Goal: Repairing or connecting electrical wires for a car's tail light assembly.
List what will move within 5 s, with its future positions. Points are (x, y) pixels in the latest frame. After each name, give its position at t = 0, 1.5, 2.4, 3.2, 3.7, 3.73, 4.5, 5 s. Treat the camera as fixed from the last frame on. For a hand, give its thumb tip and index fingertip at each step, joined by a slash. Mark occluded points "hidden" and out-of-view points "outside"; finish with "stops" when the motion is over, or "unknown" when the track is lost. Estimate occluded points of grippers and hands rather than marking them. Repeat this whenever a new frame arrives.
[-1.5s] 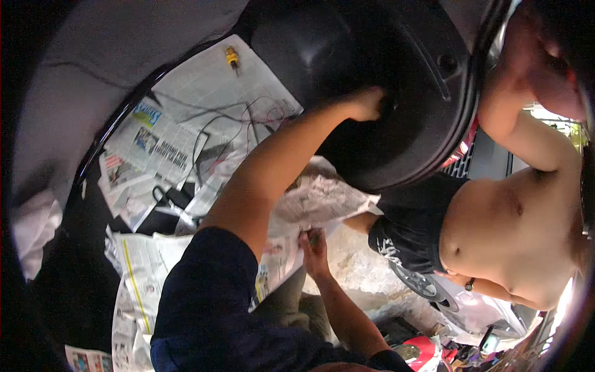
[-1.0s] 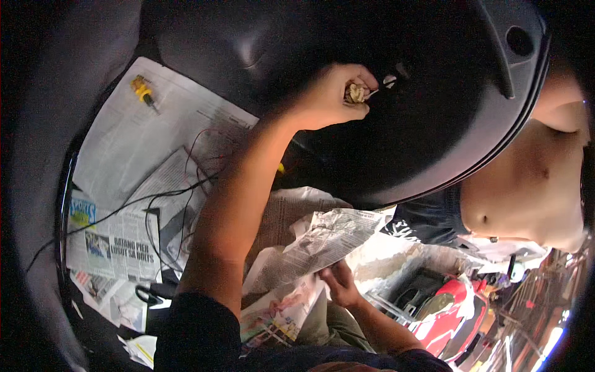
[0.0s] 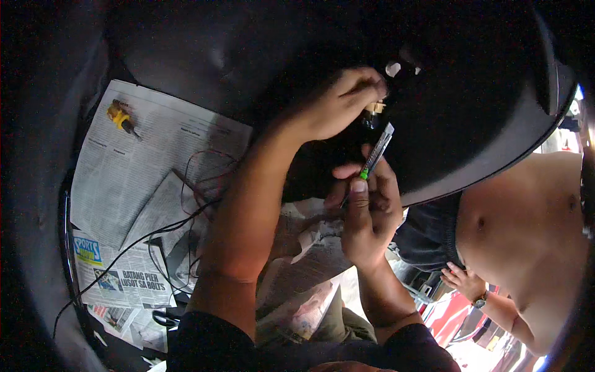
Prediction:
utility knife with green slider: (371, 160) (368, 75) stops
beige wired bulb socket: (376, 107) (349, 61) stops
left hand: (379, 94)/(379, 92) (359, 76)/(357, 64) (365, 83)/(359, 61) stops
right hand: (358, 180)/(367, 149) (364, 81)/(351, 71) (361, 85)/(356, 75) (357, 82)/(355, 69) (359, 84)/(354, 71) (359, 84)/(353, 71) (363, 85)/(352, 71) (361, 86)/(358, 69)

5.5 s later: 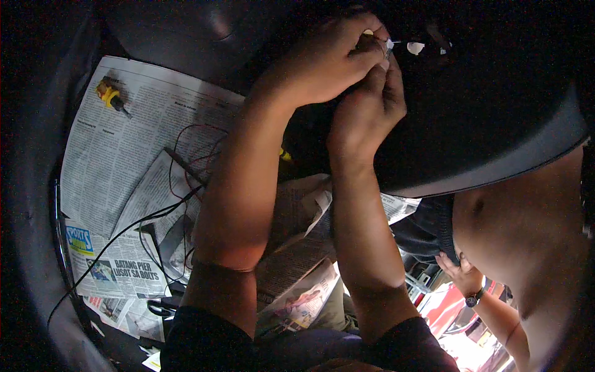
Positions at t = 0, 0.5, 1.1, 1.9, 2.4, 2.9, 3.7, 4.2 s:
left hand: (382, 53)/(379, 38) (388, 50)/(385, 42) (388, 53)/(385, 36) (385, 56)/(379, 38) (388, 61)/(384, 43) (389, 56)/(384, 42) (392, 59)/(385, 42) (393, 59)/(385, 45)
right hand: (382, 57)/(372, 40) (383, 63)/(381, 50) (377, 65)/(394, 48) (374, 69)/(388, 52) (375, 61)/(375, 50) (367, 51)/(378, 48) (369, 53)/(379, 46) (370, 57)/(375, 43)

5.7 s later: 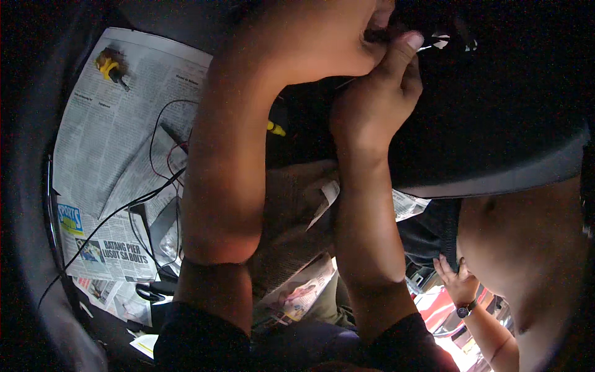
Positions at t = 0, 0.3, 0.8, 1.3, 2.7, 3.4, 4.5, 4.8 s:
utility knife with green slider: (424, 48) (429, 49) (389, 64) (398, 69) (382, 65) (399, 40) (407, 41) (408, 41)
beige wired bulb socket: (397, 32) (402, 25) (406, 26) hidden (384, 26) (384, 9) (394, 9) (393, 7)
small clear light bulb: (377, 36) (374, 26) (354, 14) hidden (133, 88) stops
left hand: (381, 54)/(370, 40) (391, 47)/(377, 29) (403, 45)/(381, 40) (240, 30)/(239, 30) (403, 48)/(402, 39) (397, 32)/(400, 27) (405, 24)/(403, 32) (408, 24)/(405, 30)
right hand: (422, 35)/(374, 21) (429, 37)/(379, 12) (430, 41)/(389, 19) (429, 45)/(393, 27) (396, 57)/(397, 35) (389, 50)/(397, 36) (398, 50)/(411, 31) (399, 49)/(414, 32)

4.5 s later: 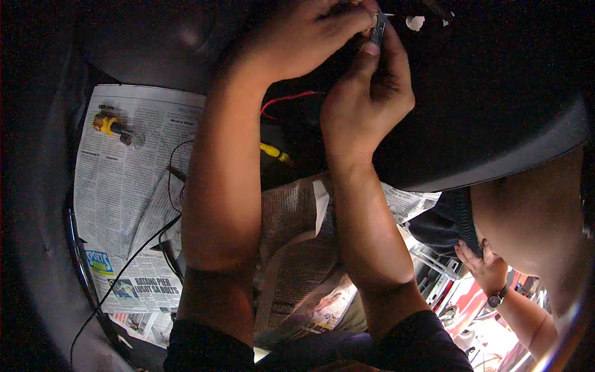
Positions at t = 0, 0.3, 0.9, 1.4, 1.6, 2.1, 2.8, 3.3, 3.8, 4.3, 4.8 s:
left hand: (370, 15)/(371, 23) (372, 14)/(372, 21) (372, 14)/(374, 22) (375, 15)/(379, 22) (373, 16)/(377, 24) (378, 16)/(379, 19) (374, 18)/(376, 18) (381, 26)/(384, 9) (371, 22)/outside (383, 18)/(393, 3) (384, 12)/(392, 4)

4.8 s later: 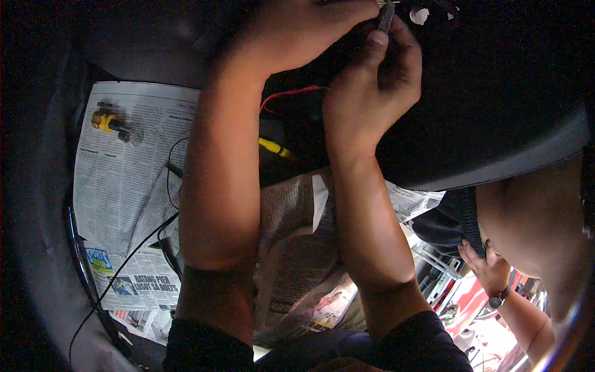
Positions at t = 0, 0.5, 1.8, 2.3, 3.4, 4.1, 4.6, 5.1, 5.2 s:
utility knife with green slider: (386, 20) (388, 19) (388, 30) (373, 39) (380, 16) (376, 17) (400, 30) (410, 40) (409, 42)
left hand: (384, 5)/outside outside (376, 5)/outside (379, 6)/outside (382, 4)/outside (372, 12)/outside outside outside outside
right hand: (379, 33)/(383, 18) (378, 31)/(382, 18) (384, 11)/(359, 3) (389, 16)/(374, 6) (378, 25)/(366, 6) (375, 16)/outside (384, 32)/(366, 26) (390, 13)/outside (388, 16)/outside

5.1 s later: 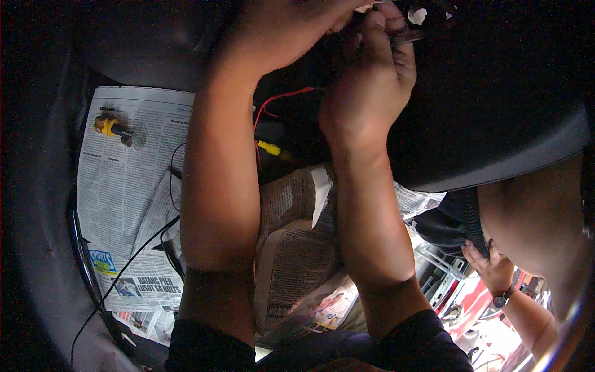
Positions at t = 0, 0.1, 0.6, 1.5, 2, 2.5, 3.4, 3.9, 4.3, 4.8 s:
utility knife with green slider: (402, 38) (401, 40) (415, 41) (345, 64) (349, 57) (378, 15) (367, 20) (359, 41) (354, 54) (362, 39)
left hand: outside outside (383, 18)/(387, 2) (367, 2)/(370, 2) (366, 4)/outside (372, 2)/outside (373, 4)/outside (371, 27)/outside (381, 23)/(385, 8) outside
right hand: (380, 13)/outside (379, 16)/outside (391, 13)/outside (368, 30)/(354, 22) (379, 23)/(353, 9) (377, 16)/(365, 8) (367, 21)/(355, 11) (377, 27)/(364, 14) (374, 14)/(364, 0) (386, 5)/outside

